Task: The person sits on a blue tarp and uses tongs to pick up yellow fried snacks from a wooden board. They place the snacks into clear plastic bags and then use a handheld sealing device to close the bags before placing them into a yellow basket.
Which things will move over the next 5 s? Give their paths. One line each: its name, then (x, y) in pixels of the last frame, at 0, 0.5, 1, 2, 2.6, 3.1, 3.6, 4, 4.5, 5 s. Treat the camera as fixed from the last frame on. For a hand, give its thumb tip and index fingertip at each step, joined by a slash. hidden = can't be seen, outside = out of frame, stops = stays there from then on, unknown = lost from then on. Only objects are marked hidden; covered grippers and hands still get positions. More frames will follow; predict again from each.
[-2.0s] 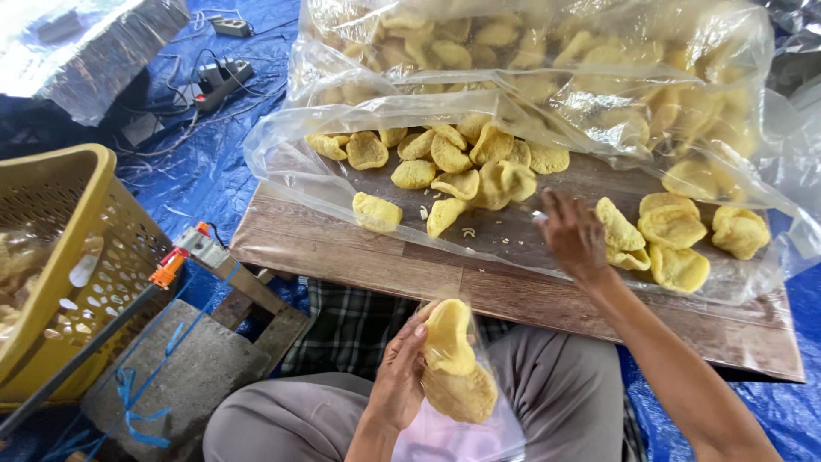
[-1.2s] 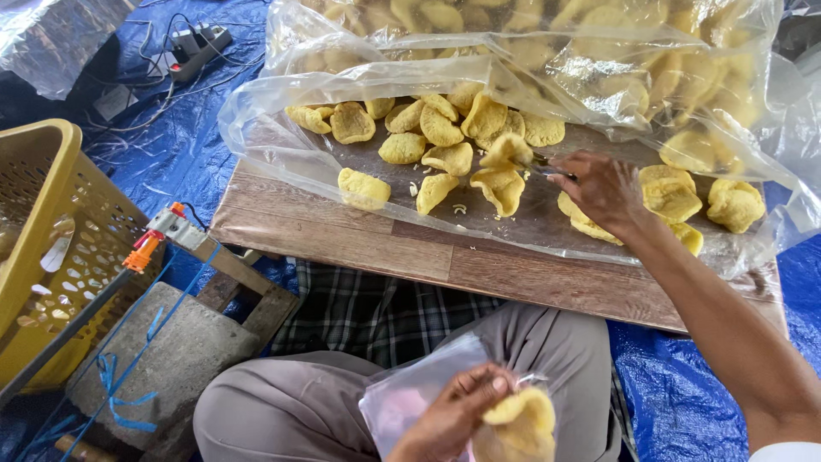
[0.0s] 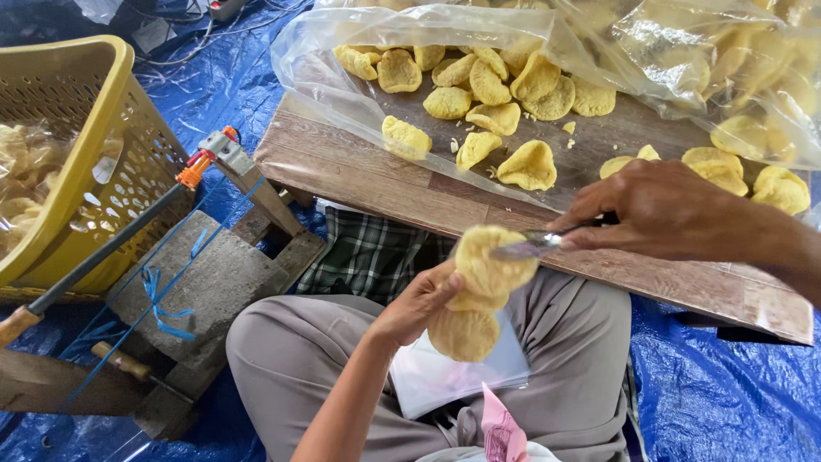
metal tongs with black grips: (554, 237) (552, 272) (600, 202) (638, 186) (543, 216) (601, 215) (560, 306) (558, 331) (618, 279) (518, 76)
small clear plastic snack bag: (468, 308) (468, 325) (465, 305) (502, 243) (449, 249) (487, 273) (509, 372) (500, 395) (510, 296) (421, 267)
round yellow fried cracker: (494, 261) (496, 301) (540, 201) (500, 217) (507, 191) (632, 137) stops
left hand: (461, 275)/(486, 265) (471, 292)/(494, 280) (458, 272)/(477, 262) (492, 227)/(492, 208) (419, 225)/(440, 219) (470, 253)/(489, 239) (488, 297)/(517, 294) (474, 429)/(485, 405) (492, 338)/(494, 300) (434, 286)/(430, 258)
right hand: (576, 249)/(572, 233) (567, 284)/(558, 268) (632, 202)/(618, 202) (622, 207)/(629, 172) (554, 229)/(549, 226) (604, 244)/(600, 203) (573, 308)/(558, 296) (563, 345)/(546, 328) (634, 310)/(604, 249) (521, 106)/(538, 72)

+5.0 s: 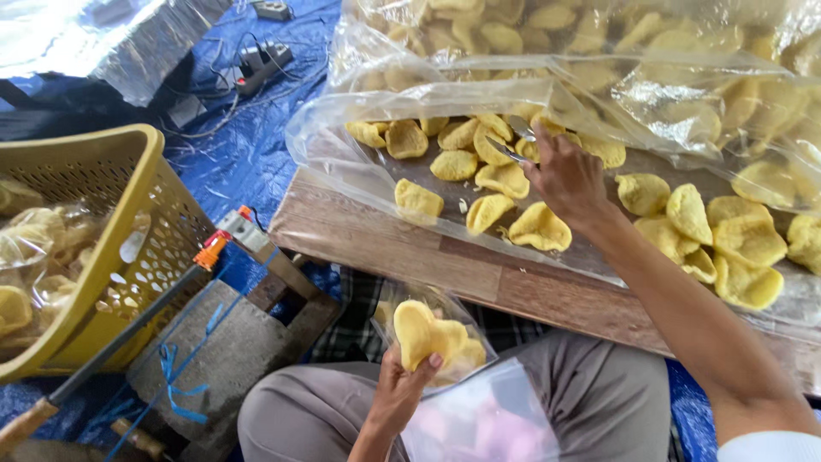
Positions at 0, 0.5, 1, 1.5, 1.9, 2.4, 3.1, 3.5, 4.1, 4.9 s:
metal tongs with black grips: (516, 144) (558, 158) (543, 180) (523, 210) (530, 307) (590, 222) (592, 235) stops
small clear plastic snack bag: (430, 336) (411, 335) (408, 310) (439, 289) (458, 363) (451, 328) (479, 353) (451, 362) (436, 371) (449, 365)
yellow fried cracker: (459, 133) (459, 133) (446, 134) (453, 235) (481, 338) (459, 305) (469, 343) (447, 349) (434, 358) (442, 343)
left hand: (443, 357)/(440, 325) (401, 331)/(406, 311) (422, 337)/(407, 293) (439, 318)/(437, 271) (457, 356)/(473, 328) (438, 323)/(450, 300) (444, 314)/(452, 291) (419, 335)/(421, 320) (370, 318)/(384, 322) (454, 351)/(435, 304)
right hand: (523, 168)/(536, 136) (566, 178)/(576, 148) (483, 149)/(477, 136) (552, 222)/(541, 204) (565, 305)/(538, 297) (606, 252)/(603, 216) (474, 300)/(467, 294) (464, 308)/(467, 309) (471, 321)/(474, 330) (462, 342)/(460, 338)

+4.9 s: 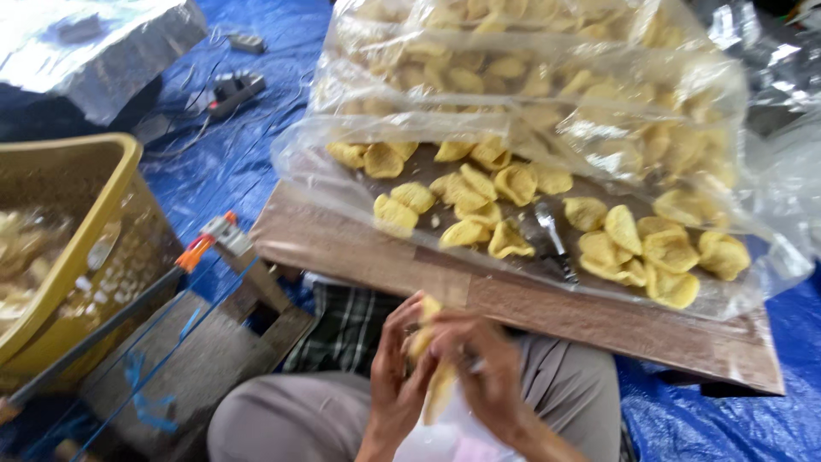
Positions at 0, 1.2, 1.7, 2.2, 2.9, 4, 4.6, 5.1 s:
small clear plastic snack bag: (434, 357) (323, 370) (217, 372) (143, 343) (101, 359) (89, 362) (96, 353) (109, 352)
yellow fried cracker: (427, 336) (359, 357) (273, 356) (250, 338) (224, 354) (175, 356) (160, 349) (161, 349)
left hand: (438, 345)/(419, 302) (312, 333)/(342, 319) (219, 340)/(232, 324) (186, 385)/(174, 355) (150, 381)/(156, 368) (118, 381)/(109, 382) (99, 377)/(79, 405) (99, 379)/(81, 410)
right hand: (446, 333)/(444, 331) (393, 313)/(396, 322) (322, 301)/(330, 291) (297, 298)/(282, 287) (277, 309)/(260, 297) (218, 298)/(221, 303) (203, 290)/(202, 290) (200, 289)/(197, 291)

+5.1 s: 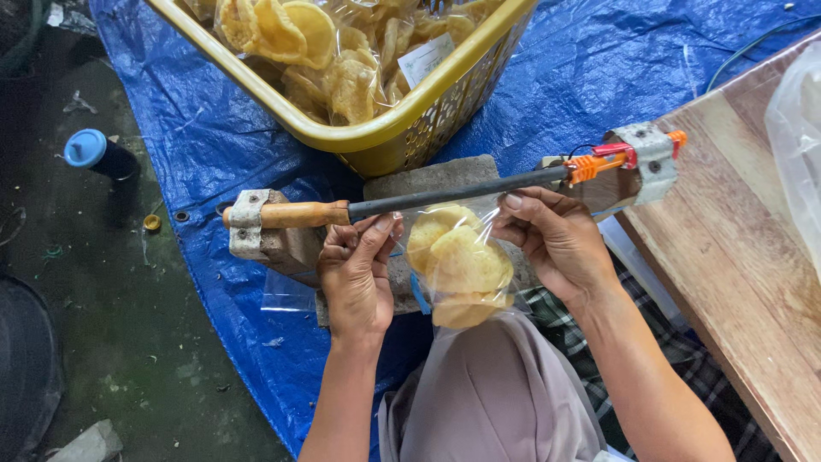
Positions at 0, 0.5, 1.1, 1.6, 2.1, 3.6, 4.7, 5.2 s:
small clear plastic snack bag: (459, 263) (570, 397) outside hidden hidden hidden hidden hidden
small clear plastic snack bag: hidden hidden hidden outside outside (669, 411) (725, 420) (723, 412)
yellow fried cracker: (444, 236) (523, 304) hidden hidden hidden hidden hidden hidden
yellow fried cracker: outside outside outside outside outside outside (716, 406) (711, 408)
left hand: (384, 224)/(358, 242) (432, 293)/(399, 303) outside outside outside (648, 394)/(647, 372) (709, 424)/(709, 421) (706, 438)/(713, 403)
right hand: (514, 201)/(508, 199) (627, 324)/(618, 321) (721, 424)/(700, 370) outside outside outside outside outside

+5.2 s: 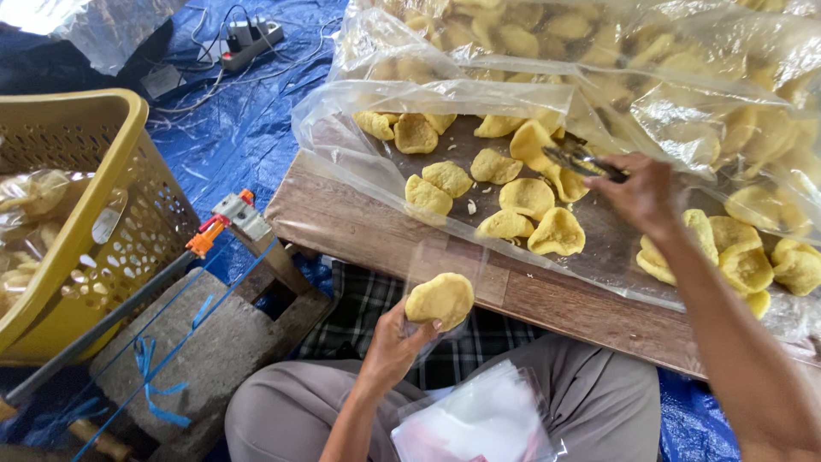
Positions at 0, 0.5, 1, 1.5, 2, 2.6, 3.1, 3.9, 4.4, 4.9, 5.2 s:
metal tongs with black grips: (588, 163) (584, 238) (580, 291) (571, 298) (570, 286) (590, 201) (600, 210) (637, 186) (588, 283) (575, 309) (581, 319)
small clear plastic snack bag: (440, 298) (449, 303) (490, 334) (491, 328) (473, 323) (446, 339) (448, 351) (463, 333) (481, 357) (491, 376) (502, 378)
yellow fried cracker: (439, 300) (446, 305) (469, 342) (466, 333) (456, 333) (444, 342) (444, 359) (456, 340) (473, 364) (469, 394) (480, 398)
yellow fried cracker: (535, 145) (504, 250) (516, 334) (508, 331) (484, 318) (449, 333) (459, 350) (485, 332) (503, 363) (499, 397) (516, 402)
curled yellow fried cracker: (567, 180) (567, 180) (567, 180) (567, 180) (567, 180) (567, 180) (567, 180) (582, 174) (523, 310) (515, 347) (522, 360)
left hand: (440, 320)/(437, 297) (445, 333)/(435, 284) (484, 373)/(477, 318) (479, 358)/(468, 307) (470, 348)/(465, 305) (432, 330)/(442, 312) (416, 316)/(438, 328) (473, 339)/(462, 306) (493, 372)/(477, 309) (497, 376)/(493, 338) (504, 371)/(509, 344)
right hand: (590, 183)/(604, 162) (607, 271)/(594, 242) (593, 309)/(577, 266) (597, 325)/(571, 265) (589, 316)/(564, 265) (586, 218)/(593, 184) (597, 234)/(614, 198) (628, 206)/(633, 181) (615, 299)/(588, 270) (599, 326)/(577, 302) (607, 342)/(580, 310)

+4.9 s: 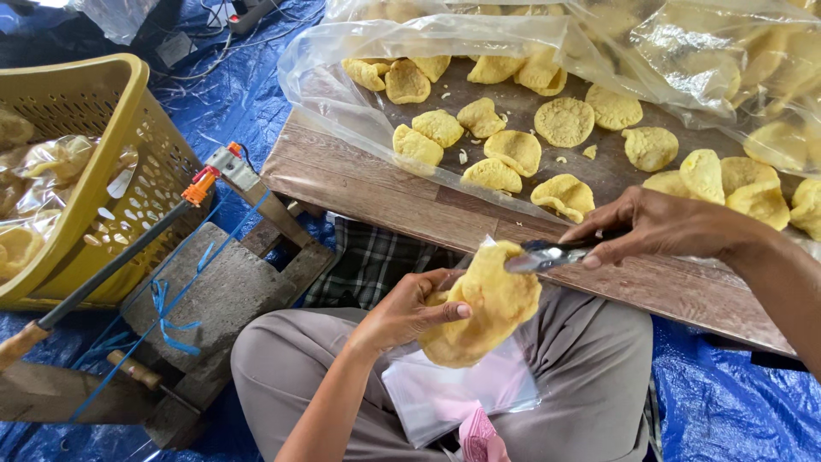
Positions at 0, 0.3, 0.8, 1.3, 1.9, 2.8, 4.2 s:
metal tongs with black grips: (564, 252) (566, 259) (599, 191) (585, 170) (585, 170) hidden hidden
small clear plastic snack bag: (472, 314) (481, 315) (466, 299) (437, 286) (363, 283) (196, 264) (201, 277)
yellow fried cracker: (455, 334) (466, 337) (461, 319) (442, 309) (369, 296) (198, 267) (209, 287)
yellow fried cracker: (459, 323) (471, 327) (464, 308) (439, 295) (364, 286) (197, 265) (203, 280)
curled yellow fried cracker: (498, 287) (497, 296) (472, 279) (431, 269) (349, 269) (179, 262) (188, 268)
left hand: (473, 312)/(479, 281) (480, 307)/(493, 285) (455, 265)/(467, 247) (396, 244)/(412, 241) (301, 262)/(302, 262) (148, 288)/(137, 275) (140, 286)/(130, 307)
right hand: (589, 267)/(573, 247) (593, 282)/(570, 252) (589, 229)/(599, 179) (465, 245)/(454, 233) (381, 224)/(382, 230) (247, 229)/(231, 216) (217, 217)/(219, 216)

